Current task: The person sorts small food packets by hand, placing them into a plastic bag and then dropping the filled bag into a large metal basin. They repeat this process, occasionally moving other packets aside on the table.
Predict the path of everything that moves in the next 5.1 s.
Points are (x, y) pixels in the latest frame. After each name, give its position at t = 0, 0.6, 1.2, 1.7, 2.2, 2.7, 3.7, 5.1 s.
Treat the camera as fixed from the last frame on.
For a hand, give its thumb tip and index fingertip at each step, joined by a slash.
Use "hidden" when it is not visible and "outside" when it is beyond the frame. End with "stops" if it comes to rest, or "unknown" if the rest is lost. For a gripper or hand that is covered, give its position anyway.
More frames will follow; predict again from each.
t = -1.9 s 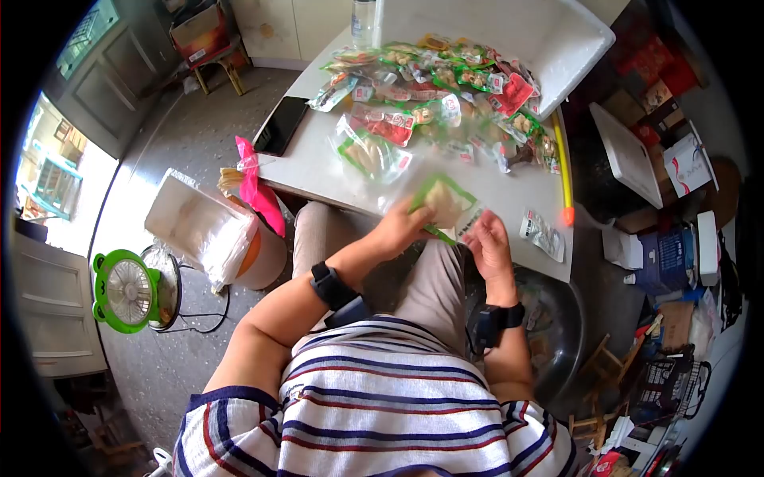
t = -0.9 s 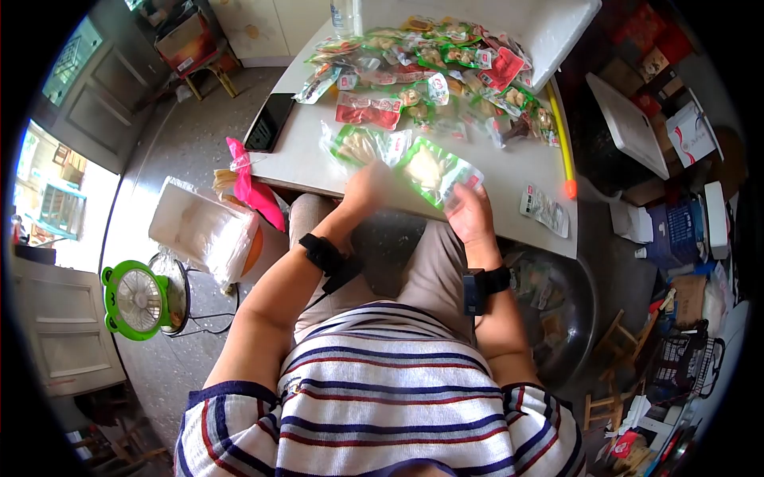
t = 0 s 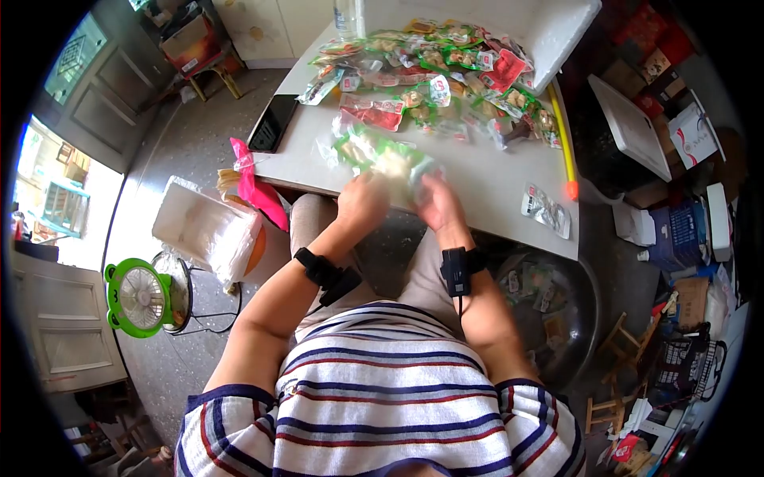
green packet with pale food: (403, 165) (370, 151) (363, 148) (366, 153) hidden hidden hidden hidden
clear plastic bag: (372, 153) (364, 154) (356, 151) (358, 156) (354, 153) (356, 152) (355, 164) (356, 155)
green packet with pale food: hidden hidden hidden (489, 120) (471, 106) (469, 107) (412, 200) (379, 164)
left hand: (383, 187)/(380, 188) (381, 199)/(381, 195) (386, 194)/(387, 188) (386, 199)/(380, 186) (383, 201)/(374, 175) (382, 197)/(375, 173) (416, 200)/(418, 192) (385, 189)/(385, 182)
right hand: (424, 177)/(422, 165) (389, 178)/(385, 182) (390, 167)/(388, 171) (398, 173)/(397, 175) (479, 124)/(480, 116) (494, 102)/(493, 102) (457, 219)/(452, 209) (396, 168)/(395, 167)

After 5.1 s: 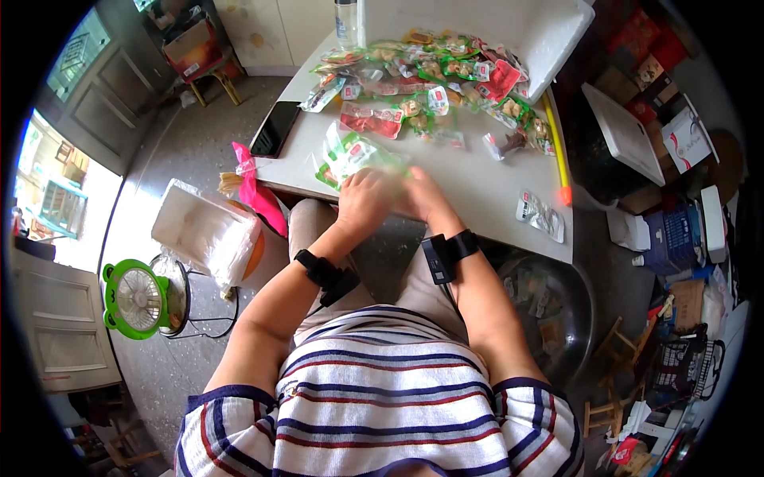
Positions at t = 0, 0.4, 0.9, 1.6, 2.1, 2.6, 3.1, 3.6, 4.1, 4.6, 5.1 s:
clear plastic bag: (358, 160) (353, 160) (354, 162) (408, 184) (441, 268) (558, 311) (519, 342) (513, 333) hidden hidden hidden
green packet with pale food: (380, 169) (360, 157) (366, 163) hidden hidden hidden hidden hidden hidden hidden hidden
left hand: (385, 194)/(385, 186) (386, 202)/(386, 191) (363, 213)/(372, 199) (374, 146)/(387, 142) (420, 241)/(431, 244) (368, 253)/(368, 249) (369, 257)/(370, 250) (363, 259)/(365, 252) (358, 242)/(357, 239) (237, 241)/(233, 239) (220, 253)/(221, 256)
right hand: (396, 174)/(394, 173) (394, 176)/(391, 174) (404, 163)/(406, 154) (473, 155)/(466, 152) (463, 269)/(470, 268) (565, 314)/(563, 318) (539, 344)/(537, 346) (505, 343)/(506, 345) (503, 296)/(504, 293) (477, 254)/(478, 248) (456, 251)/(457, 246)

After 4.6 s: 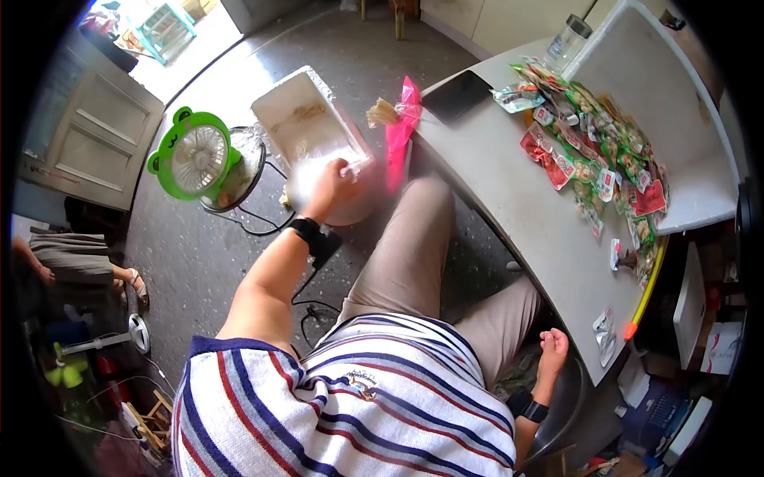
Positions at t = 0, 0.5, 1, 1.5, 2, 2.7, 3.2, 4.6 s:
clear plastic bag: hidden (329, 168) (335, 146) (517, 207) (524, 205) (530, 176) (525, 178) (522, 197)
green snack packet with white label: (593, 178) (593, 178) (593, 178) (593, 178) (593, 178) (593, 178) (593, 178) (563, 244)
left hand: (350, 172)/(345, 167) (318, 169)/(316, 172) (309, 144)/(309, 148) (506, 233)/(501, 231) (519, 242)/(508, 240) (518, 206)/(519, 205) (529, 220)/(524, 217) (539, 234)/(536, 230)
right hand: (549, 333)/(551, 329) (537, 321)/(538, 316) (542, 310)/(544, 303) (528, 232)/(524, 229) (534, 236)/(528, 239) (536, 218)/(531, 219) (614, 190)/(613, 192) (569, 267)/(573, 255)

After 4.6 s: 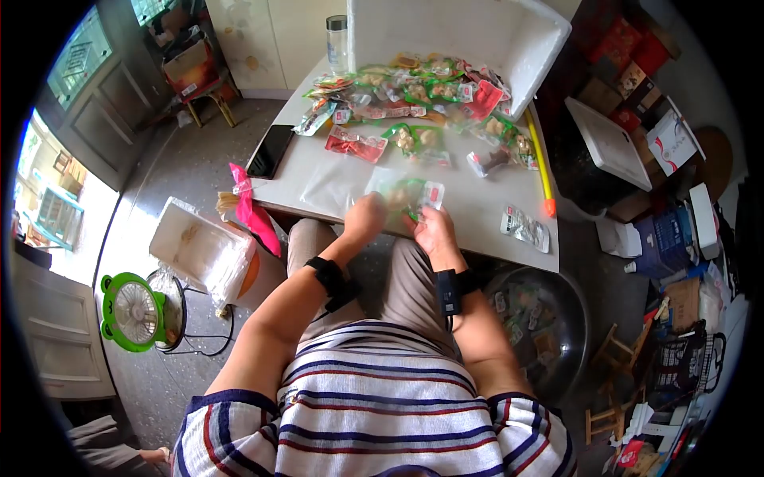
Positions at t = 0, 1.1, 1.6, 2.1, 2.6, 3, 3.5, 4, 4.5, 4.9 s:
green snack packet with white label: (414, 194) (368, 188) (363, 175) (348, 172) (346, 170) (345, 169) (345, 169) (347, 170) (345, 173) (340, 173)
green snack packet with brown food: (413, 143) (413, 143) (413, 143) (413, 143) (406, 134) (420, 184) (408, 185) (412, 205) (381, 194) (356, 194)
left hand: (380, 203)/(377, 202) (379, 212)/(380, 208) (379, 214)/(381, 209) (374, 213)/(375, 208) (376, 216)/(372, 215) (374, 215)/(372, 214) (373, 216)/(373, 215) (379, 209)/(379, 210) (379, 208)/(375, 210) (377, 219)/(374, 220)
right hand: (423, 207)/(422, 196) (400, 192)/(397, 193) (395, 190)/(393, 190) (401, 183)/(397, 183) (415, 156)/(418, 153) (441, 198)/(453, 190) (429, 193)/(435, 188) (437, 208)/(437, 206) (405, 194)/(403, 190) (389, 197)/(388, 195)

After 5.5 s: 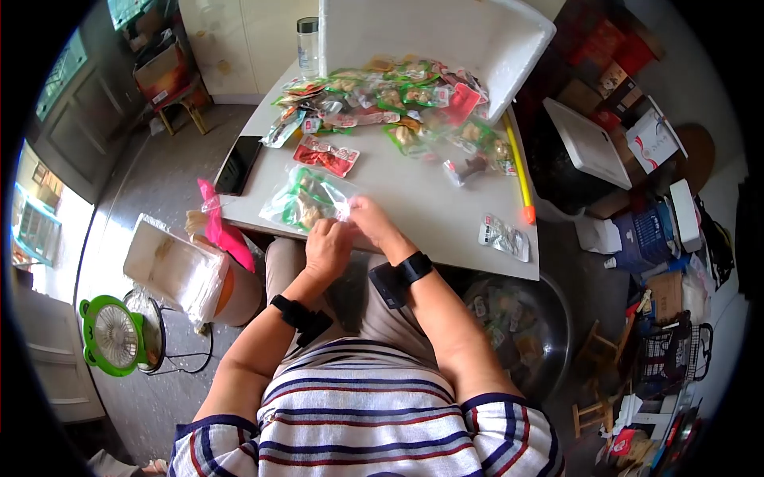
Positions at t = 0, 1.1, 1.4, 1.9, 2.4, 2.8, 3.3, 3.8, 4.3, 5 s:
clear plastic bag: (308, 199) (305, 199) (307, 199) (297, 206) (279, 241) (346, 264) (464, 312) (522, 348) (524, 368) hidden
green snack packet with brown food: (475, 132) (455, 132) (428, 159) stops
left hand: (347, 235)/(346, 229) (346, 232)/(337, 206) (352, 251)/(345, 223) (323, 248)/(326, 232) (282, 222)/(279, 204) (334, 262)/(341, 250) (354, 290)/(359, 283) (336, 290)/(338, 285) (336, 290)/(338, 284) (330, 283)/(330, 277)
right hand: (349, 210)/(345, 210) (468, 135)/(469, 130) (441, 172)/(443, 166) (356, 195)/(360, 182) (361, 163)/(362, 154) (392, 258)/(397, 219) (484, 321)/(487, 318) (525, 349)/(525, 351) (537, 370)/(537, 368) (490, 332)/(490, 333)

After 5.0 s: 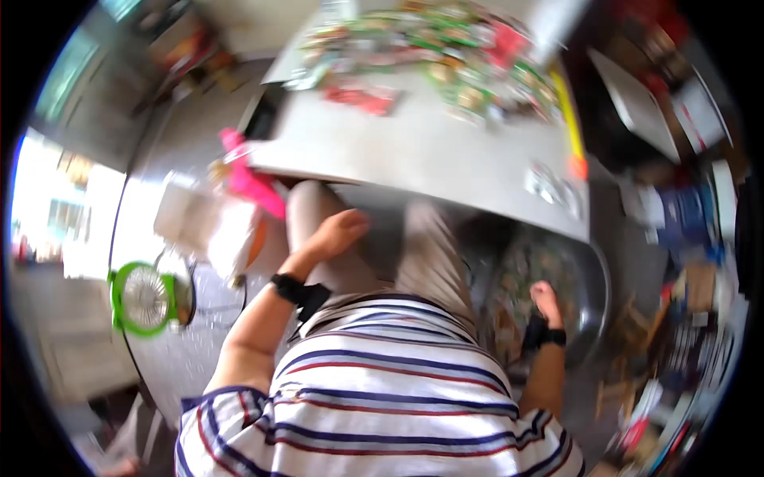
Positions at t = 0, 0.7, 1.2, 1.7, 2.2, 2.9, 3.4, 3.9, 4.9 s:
green snack packet with brown food: (470, 100) (470, 100) (470, 100) (470, 100) (470, 100) (470, 100) (470, 100) (473, 88) (438, 151)
clear plastic bag: hidden (231, 234) (230, 232) (219, 225) (293, 172) (351, 150) (363, 140) (354, 136) (398, 144)
left hand: (365, 228)/(365, 220) (221, 243)/(218, 238) (217, 245)/(217, 246) (211, 242)/(209, 245) (303, 213)/(296, 216) (335, 175)/(331, 175) (366, 154)/(363, 154) (369, 155)/(365, 156) (429, 157)/(424, 151)
right hand: (531, 289)/(531, 291) (454, 230)/(452, 223) (448, 230)/(447, 224) (427, 237)/(425, 231) (357, 209)/(358, 195) (374, 165)/(375, 172) (437, 128)/(443, 114) (471, 109)/(472, 110) (450, 155)/(447, 141)

